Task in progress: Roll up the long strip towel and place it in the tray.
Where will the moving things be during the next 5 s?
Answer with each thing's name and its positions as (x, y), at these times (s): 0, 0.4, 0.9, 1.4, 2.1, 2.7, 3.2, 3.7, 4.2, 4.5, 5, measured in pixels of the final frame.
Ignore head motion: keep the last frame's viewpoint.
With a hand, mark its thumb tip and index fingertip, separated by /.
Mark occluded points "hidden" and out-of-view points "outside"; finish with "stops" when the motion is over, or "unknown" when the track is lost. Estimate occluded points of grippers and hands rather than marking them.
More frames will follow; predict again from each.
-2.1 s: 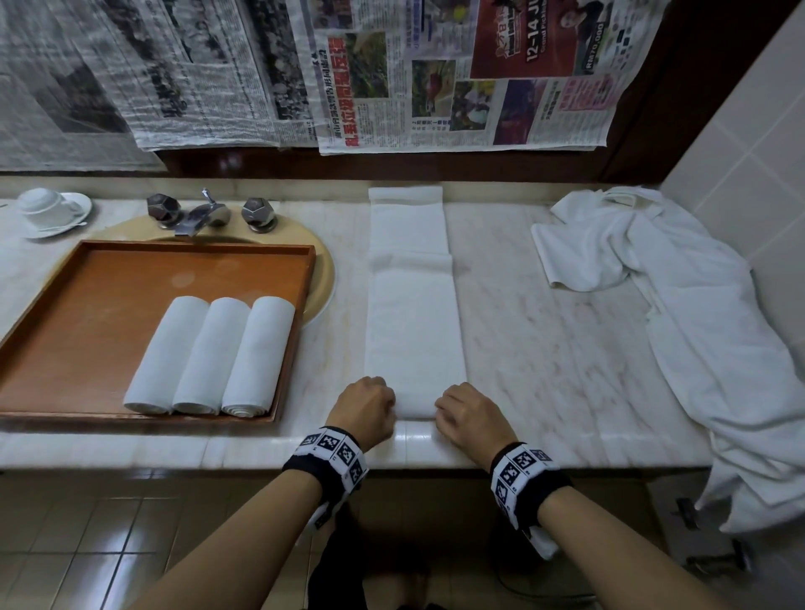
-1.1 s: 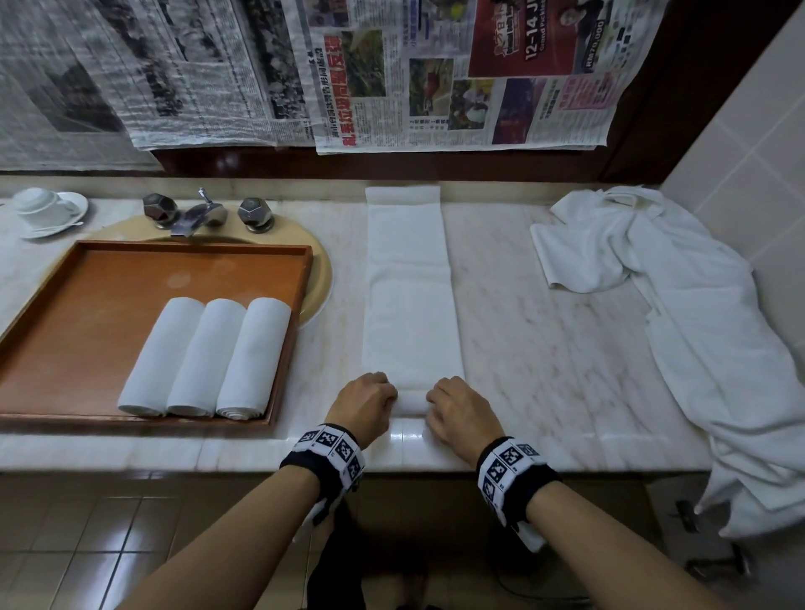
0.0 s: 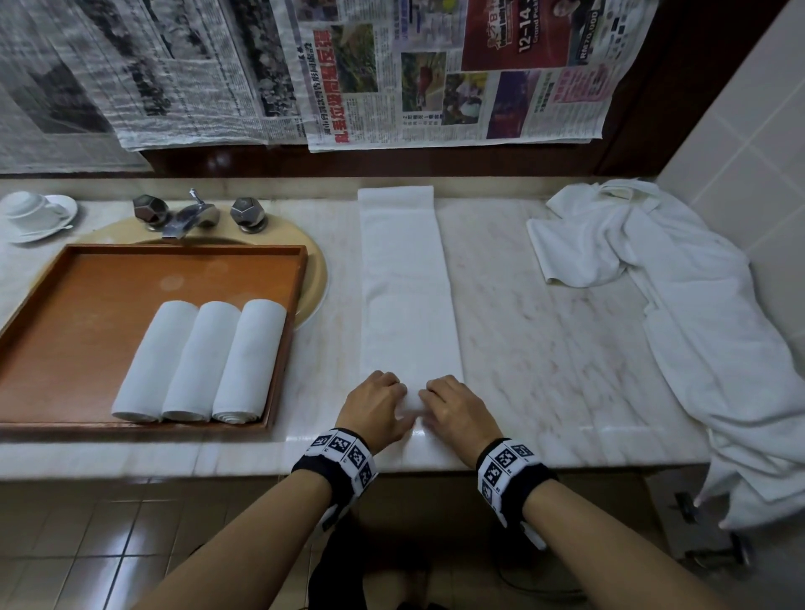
white strip-folded hand towel: (409, 308) (409, 310) (408, 311) (405, 314) (406, 313) (406, 318) (405, 325) (407, 327) (407, 330) (404, 333) (405, 336)
left hand: (408, 407)/(402, 400) (398, 411)/(403, 397) (396, 388)/(400, 389) (386, 412)/(399, 402) (389, 390)/(405, 372) (385, 401)/(401, 385) (395, 406)/(406, 387) (389, 414)/(403, 382) (391, 405)/(405, 380) (393, 396)/(407, 376) (384, 414)/(402, 381)
right hand: (427, 425)/(427, 410) (438, 405)/(421, 389) (432, 427)/(419, 394) (432, 405)/(414, 388) (429, 422)/(416, 385) (432, 408)/(418, 384) (428, 412)/(418, 381) (428, 390)/(410, 374) (426, 379)/(416, 375) (428, 407)/(420, 380) (419, 376)/(414, 365)

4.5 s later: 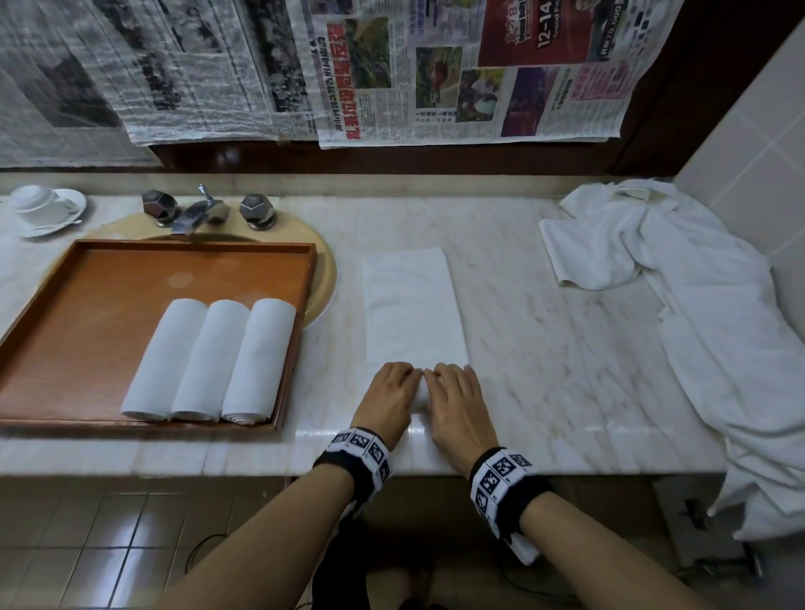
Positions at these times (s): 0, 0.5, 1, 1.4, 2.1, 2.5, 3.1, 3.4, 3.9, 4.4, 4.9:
white strip-folded hand towel: (415, 335) (416, 338) (415, 346) (416, 340) (419, 348) (420, 359) (422, 366) (425, 372) (423, 367) (420, 351) (405, 351)
left hand: (403, 399)/(418, 379) (394, 416)/(412, 384) (406, 412)/(419, 378) (406, 382)/(417, 363) (406, 375)/(417, 360) (398, 417)/(410, 374) (405, 414)/(410, 370) (403, 400)/(410, 367) (407, 401)/(411, 349) (424, 381)/(406, 336) (407, 381)/(399, 342)
right hand: (438, 410)/(430, 382) (430, 379)/(424, 367) (434, 375)/(423, 369) (436, 376)/(430, 370) (435, 388)/(433, 367) (431, 380)/(428, 361) (441, 368)/(429, 365) (437, 375)/(430, 360) (444, 401)/(429, 348) (427, 376)/(429, 337) (406, 387)/(415, 347)

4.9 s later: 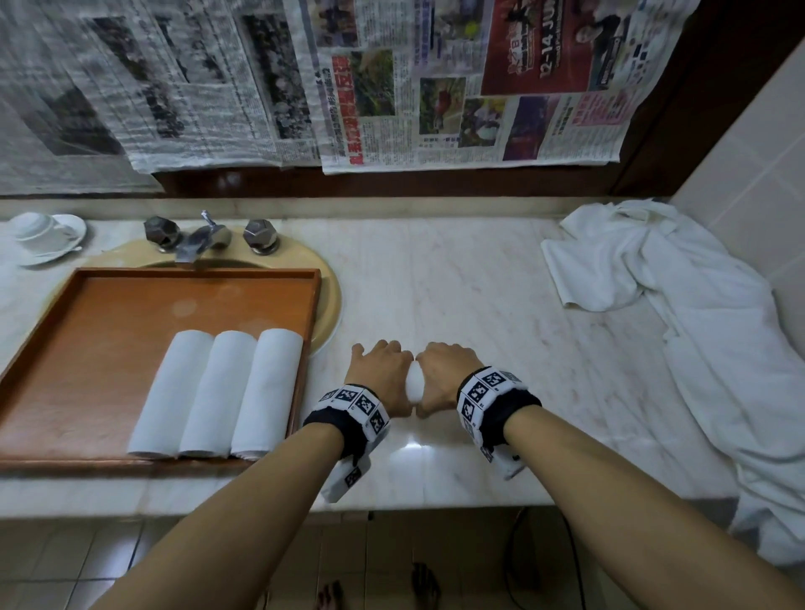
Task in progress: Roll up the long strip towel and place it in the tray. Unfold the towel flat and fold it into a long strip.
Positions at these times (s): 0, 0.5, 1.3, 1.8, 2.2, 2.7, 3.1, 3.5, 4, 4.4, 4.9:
white strip-folded hand towel: (415, 381) (203, 327) (142, 389) (145, 388) (135, 372) stops
white towel with small tag: (704, 314) (704, 314) (704, 314) (704, 314) (704, 314) (704, 314) (725, 354) (774, 358) (651, 142) (541, 47) outside
left hand: (417, 410)/(407, 369) (202, 364)/(174, 321) (145, 377)/(133, 401) (143, 374)/(135, 397) (142, 322)/(153, 321) (667, 320)/(666, 325) (748, 405)/(788, 401) outside outside outside outside
right hand: (416, 417)/(424, 375) (240, 380)/(270, 314) (237, 397)/(291, 355) (237, 397)/(291, 356) (255, 356)/(266, 349) (705, 370)/(705, 352) outside outside outside unknown

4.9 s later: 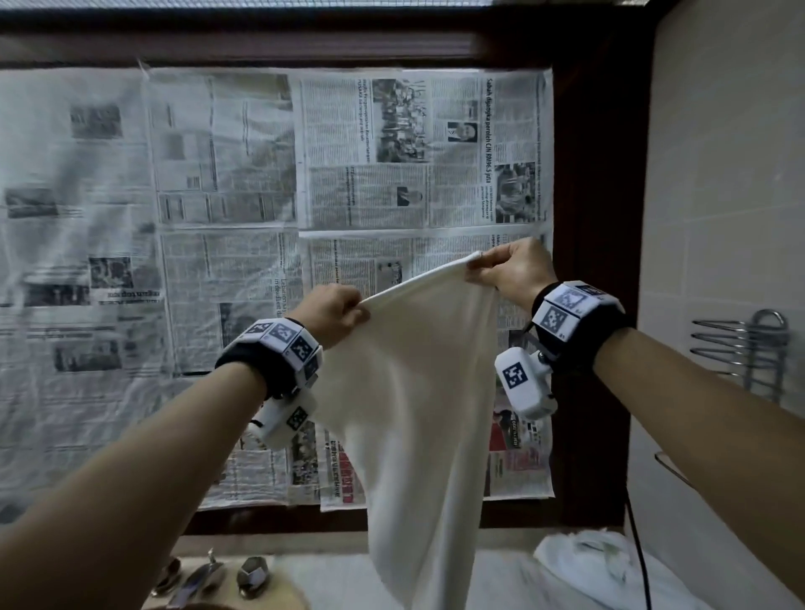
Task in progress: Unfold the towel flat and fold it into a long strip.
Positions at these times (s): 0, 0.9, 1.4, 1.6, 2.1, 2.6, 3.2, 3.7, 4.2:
white towel with small tag: (421, 421) (453, 452) (434, 456) (428, 486) (428, 513) outside outside outside outside
left hand: (363, 310)/(351, 319) (327, 333)/(318, 349) (322, 280)/(319, 293) (327, 252)/(314, 271) (351, 305)/(339, 313) (387, 513)/(386, 519) outside outside outside
right hand: (461, 274)/(471, 262) (525, 261)/(519, 257) (557, 279)/(547, 293) (550, 267)/(534, 270) (517, 319)/(508, 323) (494, 508)/(496, 513) outside outside outside

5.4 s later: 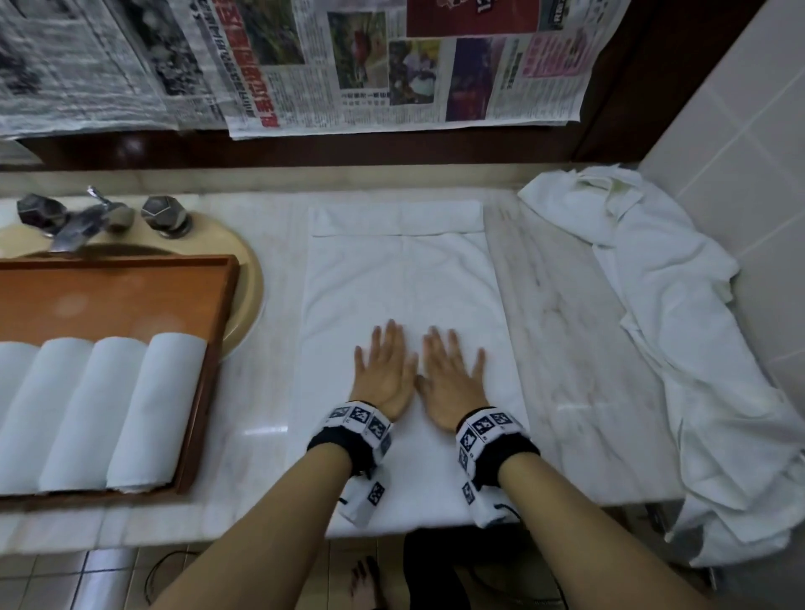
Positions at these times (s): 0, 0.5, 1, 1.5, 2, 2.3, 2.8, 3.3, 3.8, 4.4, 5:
white towel with small tag: (407, 352) (405, 349) (405, 351) (408, 349) (407, 340) (405, 322) (405, 298) (405, 298) (408, 330) (406, 343) (405, 348)
left hand: (409, 354)/(393, 326) (414, 304)/(404, 283) (349, 309)/(335, 281) (385, 296)/(375, 269) (339, 257)/(340, 249) (329, 219)/(332, 221) (394, 230)/(390, 215) (376, 221)/(360, 203) (395, 280)/(389, 257) (331, 333)/(315, 306) (393, 413)/(389, 374)
right hand: (420, 373)/(431, 335) (420, 317)/(423, 285) (453, 307)/(461, 277) (432, 302)/(437, 272) (459, 252)/(452, 248) (462, 215)/(457, 220) (405, 237)/(399, 216) (411, 236)/(416, 210) (410, 302)/(406, 272) (466, 327)/(481, 296) (425, 425)/(421, 383)

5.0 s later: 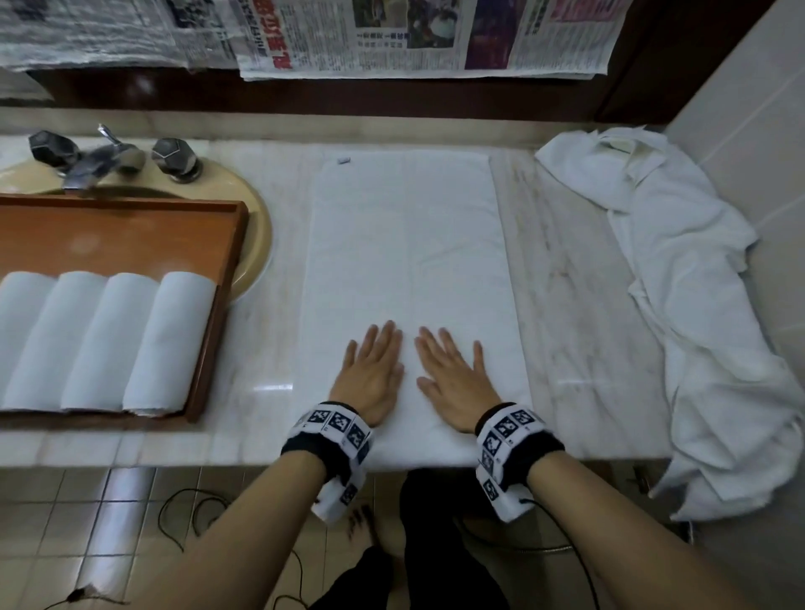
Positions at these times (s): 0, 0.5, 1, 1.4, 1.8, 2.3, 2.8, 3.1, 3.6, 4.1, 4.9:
white towel with small tag: (410, 302) (410, 306) (410, 307) (409, 300) (415, 269) (419, 254) (411, 273) (415, 277) (406, 269) (391, 272) (369, 256)
left hand: (394, 363)/(393, 327) (394, 385)/(386, 347) (383, 344)/(370, 314) (403, 266)/(392, 247) (402, 203)/(397, 194) (410, 184)/(407, 172) (341, 209)/(341, 192) (341, 216)/(341, 194) (359, 207)/(348, 195) (433, 217)/(416, 240) (349, 175)/(350, 208)
right hand: (425, 376)/(424, 337) (409, 398)/(407, 360) (434, 359)/(440, 321) (412, 274)/(410, 249) (419, 214)/(415, 191) (417, 194)/(419, 170) (468, 173)/(472, 148) (474, 169)/(475, 146) (409, 133)/(408, 131) (397, 124)/(394, 128) (363, 106)/(369, 115)

